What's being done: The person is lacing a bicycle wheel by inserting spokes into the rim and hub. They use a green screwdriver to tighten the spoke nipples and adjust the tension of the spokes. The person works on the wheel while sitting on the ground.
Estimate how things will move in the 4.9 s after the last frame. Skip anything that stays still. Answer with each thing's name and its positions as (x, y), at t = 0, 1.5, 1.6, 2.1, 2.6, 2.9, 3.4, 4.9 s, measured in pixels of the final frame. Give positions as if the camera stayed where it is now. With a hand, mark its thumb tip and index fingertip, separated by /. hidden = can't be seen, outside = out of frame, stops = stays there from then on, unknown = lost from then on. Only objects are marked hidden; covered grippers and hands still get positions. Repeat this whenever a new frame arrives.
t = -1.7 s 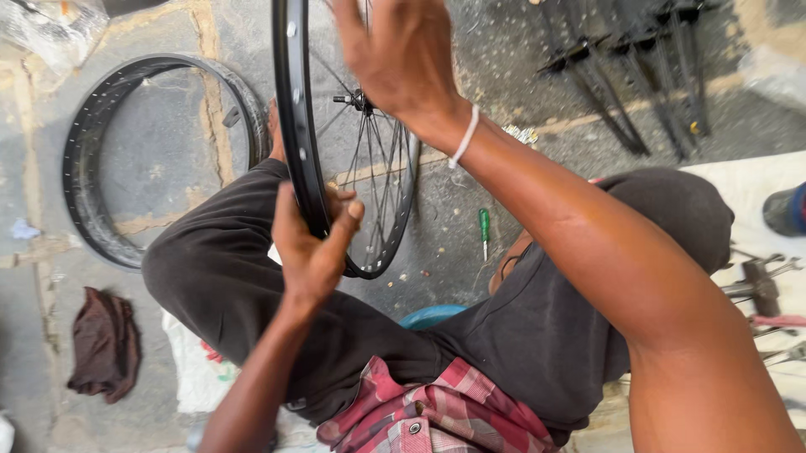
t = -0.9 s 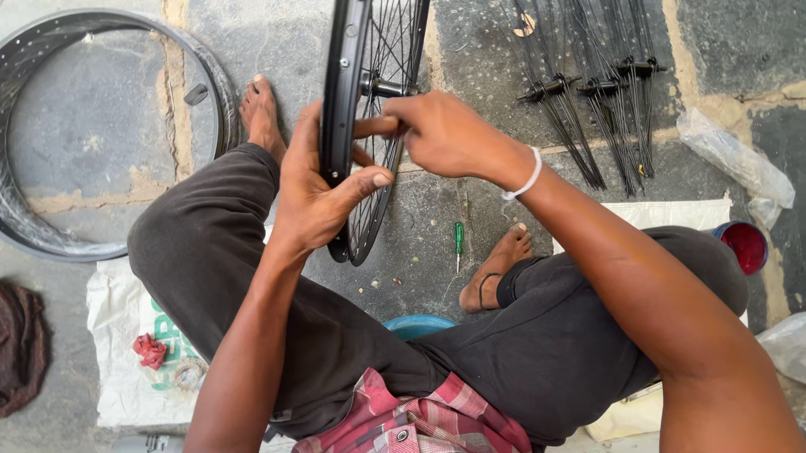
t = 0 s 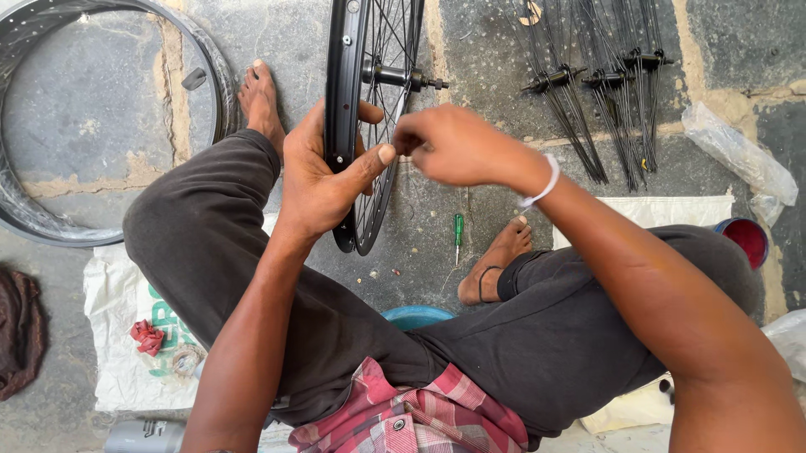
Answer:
black spoked bicycle wheel: (375, 78) (364, 57) (357, 59) (326, 80) (304, 77) (306, 82) (324, 72) (342, 91)
left hand: (394, 152)/(376, 115) (404, 143)/(378, 99) (411, 137)/(385, 91) (418, 127)/(384, 95) (417, 127)/(379, 96) (406, 123)/(378, 95) (387, 121)/(373, 96) (349, 41)/(354, 8)
right hand: (415, 158)/(400, 151) (508, 172)/(513, 168) (512, 168)/(516, 167) outside (374, 88)/(341, 44) (368, 100)/(344, 70) (358, 98)/(361, 90) outside

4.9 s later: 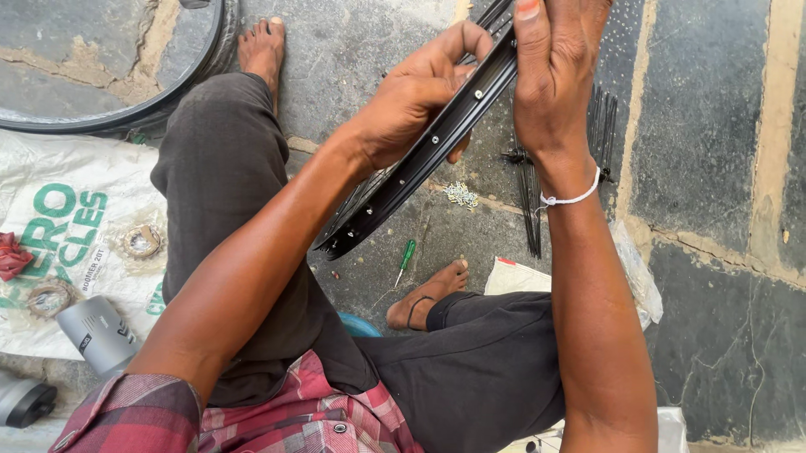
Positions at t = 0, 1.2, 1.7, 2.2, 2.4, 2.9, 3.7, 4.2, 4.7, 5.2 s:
black spoked bicycle wheel: (441, 113) (435, 113) (462, 88) (461, 94) (456, 91) (465, 123) (448, 88) (457, 95) (413, 116) (397, 110)
left hand: (482, 81)/(488, 54) (451, 50)/(469, 44) (471, 139)/(458, 94) (484, 169)/(475, 108) (484, 172)/(462, 125) (488, 185)/(467, 149) (448, 185)/(433, 126) (478, 178)/(459, 128) (474, 193)/(460, 144) (475, 191)/(451, 150)
right hand: (530, 13)/outside (517, 13)/outside (481, 95)/(473, 80) (456, 112)/(467, 106) (445, 134)/(459, 132) (476, 149)/(486, 125) (466, 227)/(471, 229) (514, 182)/(513, 182) (478, 123)/(476, 104) (463, 139)/(472, 94)

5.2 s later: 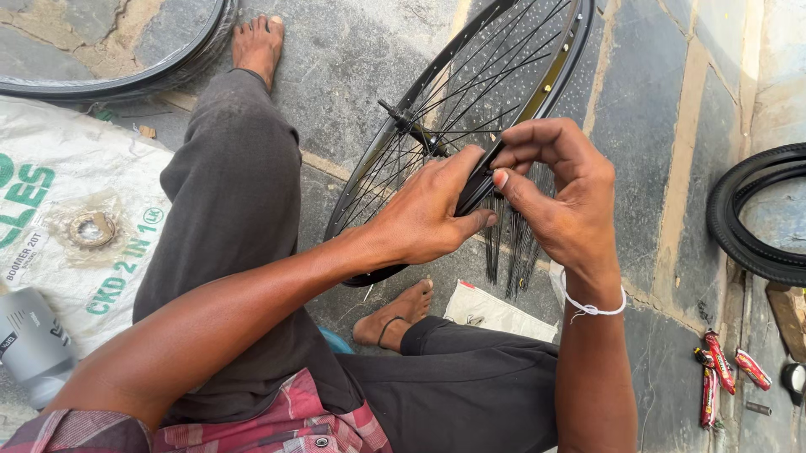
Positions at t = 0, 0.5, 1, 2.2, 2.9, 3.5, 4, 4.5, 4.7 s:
black spoked bicycle wheel: (435, 136) (433, 137) (438, 138) (458, 149) (465, 151) (464, 149) (455, 151) (444, 139) (416, 138)
left hand: (494, 222)/(477, 181) (490, 219)/(480, 176) (487, 204)/(492, 160) (503, 129)/(508, 109) (496, 129)/(504, 99) (503, 122)/(506, 102) (491, 124)/(492, 108) (480, 192)/(466, 168) (481, 203)/(473, 163)
right hand: (495, 175)/(510, 137) (493, 176)/(504, 140) (481, 175)/(489, 141) (552, 82)/(556, 49) (551, 81)/(562, 46) (547, 79)/(559, 49) (542, 112)/(537, 114) (378, 261)/(391, 261) (462, 206)/(460, 204)

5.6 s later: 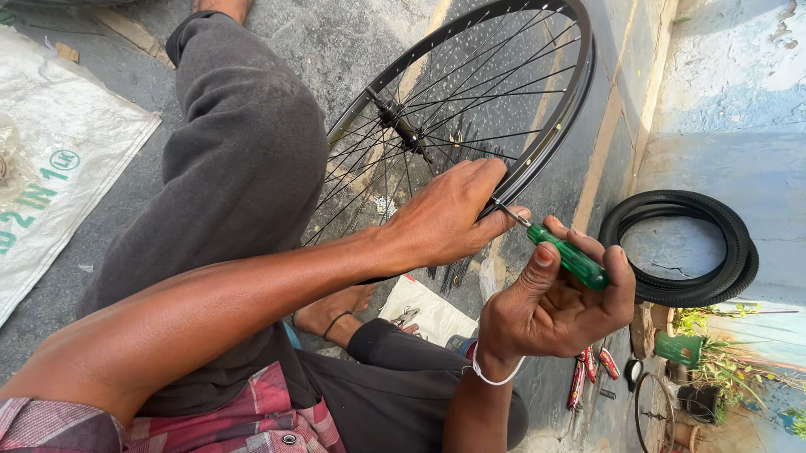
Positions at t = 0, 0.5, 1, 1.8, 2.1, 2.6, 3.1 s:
right hand: (553, 245)/(612, 254) (540, 239)/(616, 244) (546, 231)/(629, 215) (547, 246)/(600, 214) (550, 245)/(602, 216) (543, 228)/(623, 206) (547, 228)/(637, 204)

